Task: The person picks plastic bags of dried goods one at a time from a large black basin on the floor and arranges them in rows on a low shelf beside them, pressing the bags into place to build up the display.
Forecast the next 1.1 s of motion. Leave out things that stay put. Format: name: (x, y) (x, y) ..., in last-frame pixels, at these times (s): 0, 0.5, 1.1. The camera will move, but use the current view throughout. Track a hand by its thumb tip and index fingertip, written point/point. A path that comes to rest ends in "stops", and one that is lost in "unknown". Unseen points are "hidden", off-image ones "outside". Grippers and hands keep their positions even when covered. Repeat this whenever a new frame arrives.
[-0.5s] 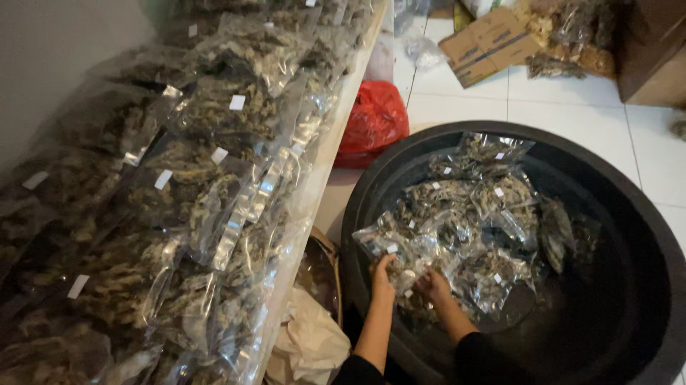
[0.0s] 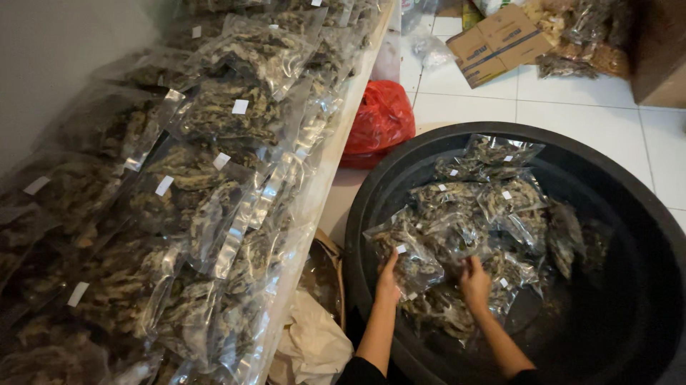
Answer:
clear bag of dried leaves: (405, 255) (427, 280) (423, 231)
clear bag of dried leaves: (459, 232) (486, 245) (475, 237)
left hand: (397, 243)/(400, 241) (423, 273)/(435, 274) (398, 235)/(419, 226)
right hand: (462, 253)/(466, 251) (553, 245)/(553, 250) (555, 267)/(555, 273)

